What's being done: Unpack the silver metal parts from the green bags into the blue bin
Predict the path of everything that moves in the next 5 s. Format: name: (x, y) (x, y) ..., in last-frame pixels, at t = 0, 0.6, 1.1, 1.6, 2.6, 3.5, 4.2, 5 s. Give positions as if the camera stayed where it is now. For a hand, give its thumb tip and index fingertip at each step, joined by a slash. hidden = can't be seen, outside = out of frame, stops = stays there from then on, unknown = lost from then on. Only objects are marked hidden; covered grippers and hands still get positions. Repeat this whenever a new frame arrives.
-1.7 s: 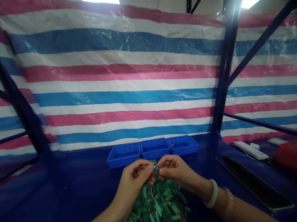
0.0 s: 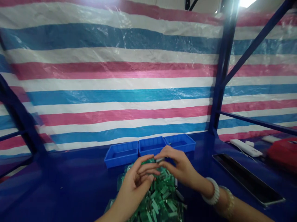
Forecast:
silver metal sleeve: (159, 160) (181, 143) stops
silver metal sleeve: hidden hidden (183, 188) (153, 164) (156, 167) (155, 166) (157, 167) hidden
left hand: (155, 175)/(154, 158) (154, 178)/(160, 170) (154, 178)/(160, 173) (150, 167)/(152, 165) (155, 170)/(154, 167) (152, 167)/(152, 169) (154, 174)/(156, 167) (152, 174)/(156, 174)
right hand: (160, 162)/(155, 159) (176, 171)/(173, 170) (187, 188)/(186, 189) (158, 168)/(157, 163) (158, 166)/(157, 167) (157, 171)/(157, 166) (157, 170)/(156, 167) (178, 175)/(174, 172)

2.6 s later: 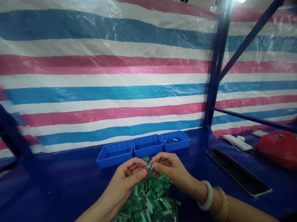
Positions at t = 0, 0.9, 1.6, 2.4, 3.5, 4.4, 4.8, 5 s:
silver metal sleeve: hidden hidden hidden (171, 169) (149, 178) (149, 180) (151, 172) (152, 171)
left hand: (149, 171)/(148, 167) (146, 168)/(146, 169) (147, 174)/(149, 167) (145, 174)/(150, 174) (150, 169)/(149, 175) (146, 180)/(147, 174) (147, 172)/(144, 171) (148, 177)/(147, 166)
right hand: (152, 167)/(151, 167) (151, 172)/(151, 166) (151, 170)/(150, 167) (173, 173)/(169, 170) (152, 186)/(151, 175) (150, 175)/(153, 184) (153, 177)/(153, 171) (152, 178)/(149, 173)

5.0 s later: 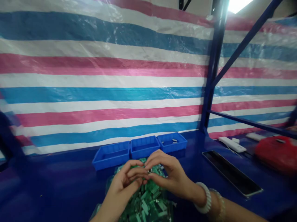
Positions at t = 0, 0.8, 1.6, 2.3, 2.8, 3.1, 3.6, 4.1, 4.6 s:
silver metal sleeve: hidden (163, 165) (148, 173) (145, 176) (151, 167) (165, 136) hidden hidden hidden
silver metal sleeve: hidden hidden hidden hidden hidden hidden hidden (159, 159) (149, 173)
left hand: (145, 177)/(144, 166) (141, 164)/(141, 158) (144, 168)/(146, 174) (145, 178)/(143, 168) (145, 179)/(149, 166) (149, 184)/(155, 168) (148, 177)/(152, 170) (148, 174)/(145, 176) (148, 172)/(149, 173)
right hand: (149, 178)/(146, 173) (168, 168)/(163, 167) (148, 179)/(146, 173) (150, 165)/(149, 185) (149, 172)/(150, 168) (164, 136)/(167, 144) (170, 186)/(168, 173) (161, 163)/(160, 159) (145, 180)/(151, 175)

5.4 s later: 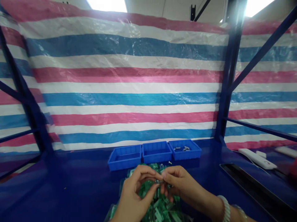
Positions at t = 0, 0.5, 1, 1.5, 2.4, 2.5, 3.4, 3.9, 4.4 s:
silver metal sleeve: (158, 181) (161, 171) (178, 142) (177, 146) hidden hidden hidden hidden hidden
silver metal sleeve: hidden hidden hidden hidden (180, 187) (179, 181) (164, 178) (163, 181) (168, 181)
right hand: (160, 175)/(159, 186) (161, 173)/(160, 167) (177, 145)/(175, 139) (180, 151)/(177, 148) (182, 195)/(179, 183) (181, 189)/(178, 178) (173, 161)/(171, 183) (164, 185)/(169, 187) (169, 187)/(168, 182)

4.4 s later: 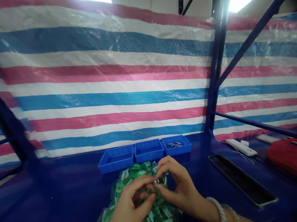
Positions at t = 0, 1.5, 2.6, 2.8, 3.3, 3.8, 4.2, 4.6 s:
silver metal sleeve: hidden (164, 161) (150, 179) (154, 174) (158, 163) (176, 136) hidden hidden
left hand: (154, 194)/(158, 182) (150, 181)/(151, 175) (151, 182)/(149, 176) (150, 175)/(154, 171) (156, 167)/(161, 163) (133, 167)/(146, 165) (131, 168)/(142, 163) (136, 169)/(145, 168)
right hand: (158, 186)/(157, 182) (165, 167)/(164, 166) (161, 165)/(155, 182) (154, 172)/(155, 188) (161, 164)/(164, 170) (175, 138)/(175, 140) (168, 164)/(164, 157) (166, 169)/(159, 165)

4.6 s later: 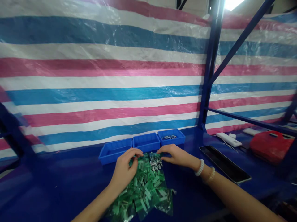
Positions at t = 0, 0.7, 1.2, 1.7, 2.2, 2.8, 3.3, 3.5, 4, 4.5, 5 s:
silver metal sleeve: hidden hidden (159, 159) (153, 158) (151, 162) (153, 163) (168, 132) hidden hidden hidden hidden
left hand: (135, 158)/(143, 157) (137, 157)/(142, 157) (141, 161)/(147, 163) (149, 160)/(150, 161) (151, 165)/(148, 163) (146, 166)/(148, 162) (142, 161)/(145, 157) (139, 159)/(141, 153) (138, 159)/(140, 153) (140, 160)/(143, 155) (143, 160)/(145, 157)
right hand: (162, 158)/(156, 155) (168, 145)/(163, 141) (163, 161)/(158, 158) (155, 158)/(155, 154) (154, 161)/(152, 153) (153, 168)/(155, 164) (167, 134)/(168, 133) (172, 129)/(171, 126) (159, 150)/(158, 151) (157, 159)/(154, 155) (154, 155)/(152, 154)

